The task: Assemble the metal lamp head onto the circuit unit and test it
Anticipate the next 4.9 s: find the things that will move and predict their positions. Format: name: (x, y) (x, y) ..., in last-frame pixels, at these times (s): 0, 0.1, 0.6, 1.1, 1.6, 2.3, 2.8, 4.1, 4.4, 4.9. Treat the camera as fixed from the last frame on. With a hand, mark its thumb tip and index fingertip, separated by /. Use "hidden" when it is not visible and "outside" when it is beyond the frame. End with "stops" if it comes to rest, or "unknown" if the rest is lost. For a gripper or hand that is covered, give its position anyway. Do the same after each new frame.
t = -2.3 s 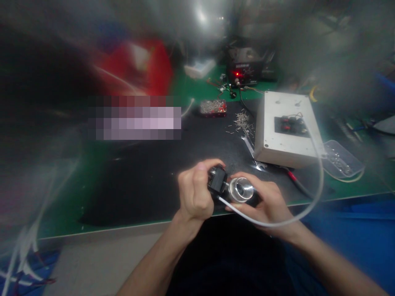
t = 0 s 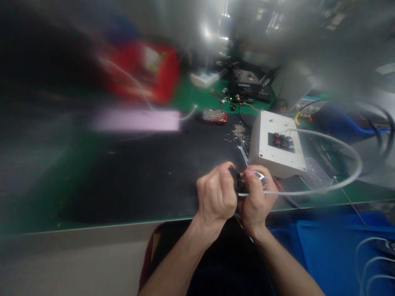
cylindrical metal lamp head: (257, 180) (257, 180) (255, 178) (253, 178) (248, 180) (253, 185) (245, 195) (238, 191) stops
black circuit unit with white cable: (235, 180) (234, 181) (231, 179) (228, 179) (221, 179) (227, 183) (231, 183) (234, 172) (236, 176) (236, 176)
left hand: (226, 171)/(237, 167) (227, 171)/(237, 167) (224, 171)/(234, 168) (224, 170)/(233, 168) (217, 169)/(228, 167) (220, 172)/(234, 172) (232, 164)/(242, 172) (236, 163)/(241, 171) (240, 159)/(241, 172) (240, 159)/(241, 172)
right hand: (250, 170)/(247, 175) (250, 171)/(246, 175) (246, 171)/(243, 174) (244, 171)/(242, 175) (239, 172)/(237, 175) (242, 179)/(241, 181) (230, 204)/(237, 177) (229, 191)/(236, 183) stops

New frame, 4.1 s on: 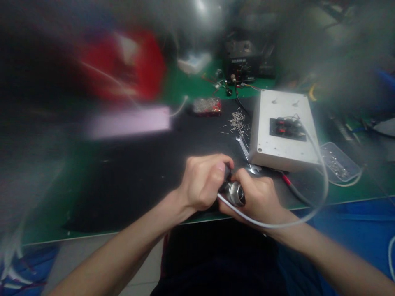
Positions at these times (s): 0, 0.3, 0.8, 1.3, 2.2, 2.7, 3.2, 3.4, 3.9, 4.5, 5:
cylindrical metal lamp head: (235, 193) (237, 192) (237, 191) (237, 189) (237, 190) (236, 191) (249, 196) (245, 220) (233, 232) (239, 229) (243, 229)
black circuit unit with white cable: (226, 175) (229, 179) (229, 179) (227, 175) (228, 176) (229, 176) (234, 171) (224, 183) (208, 207) (219, 231) (230, 254)
left hand: (226, 165)/(236, 172) (231, 160)/(237, 172) (231, 160)/(237, 172) (232, 153)/(240, 167) (230, 160)/(237, 169) (230, 160)/(237, 170) (240, 153)/(246, 134) (230, 211)/(232, 152) (223, 224)/(215, 184) (224, 235)/(225, 202) (223, 228)/(240, 219)
right hand: (225, 194)/(233, 184) (227, 194)/(235, 184) (228, 194)/(236, 184) (227, 194)/(236, 181) (227, 195)/(235, 181) (227, 196)/(235, 182) (235, 197)/(244, 193) (258, 205)/(247, 221) (253, 209)/(228, 247) (259, 213)/(243, 264) (270, 228)/(266, 282)

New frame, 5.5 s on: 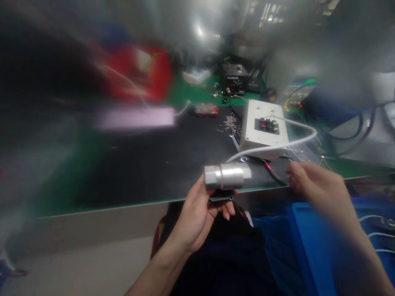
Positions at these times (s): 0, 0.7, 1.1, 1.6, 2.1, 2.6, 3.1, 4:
cylindrical metal lamp head: (227, 176) (217, 148) (213, 146) (217, 147) (220, 147) (222, 149) stops
black circuit unit with white cable: (221, 195) (218, 165) (214, 163) (215, 165) (217, 165) (218, 166) (215, 167) (208, 160)
bunch of small screws: hidden hidden (300, 154) (237, 171) stops
left hand: (214, 178)/(225, 177) (217, 155)/(223, 154) (213, 154)/(219, 152) (213, 155)/(221, 156) (213, 154)/(222, 154) (213, 154)/(222, 155) (216, 155)/(220, 152) (217, 155)/(217, 149)
right hand: (291, 167)/(287, 177) (296, 156)/(293, 155) (303, 154)/(301, 153) (243, 175)/(237, 172) (251, 177)/(251, 176) (254, 178)/(253, 179) (227, 170)/(224, 166) (224, 167)/(220, 165)

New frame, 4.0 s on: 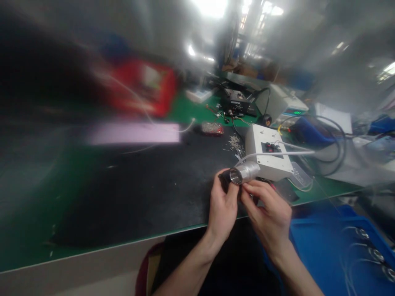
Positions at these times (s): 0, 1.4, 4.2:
cylindrical metal lamp head: (244, 172) (234, 170) (246, 207)
left hand: (238, 178)/(234, 170) (228, 175)/(233, 175) (250, 216)/(236, 184)
right hand: (246, 190)/(242, 188) (260, 200)/(259, 195) (253, 191)/(251, 188)

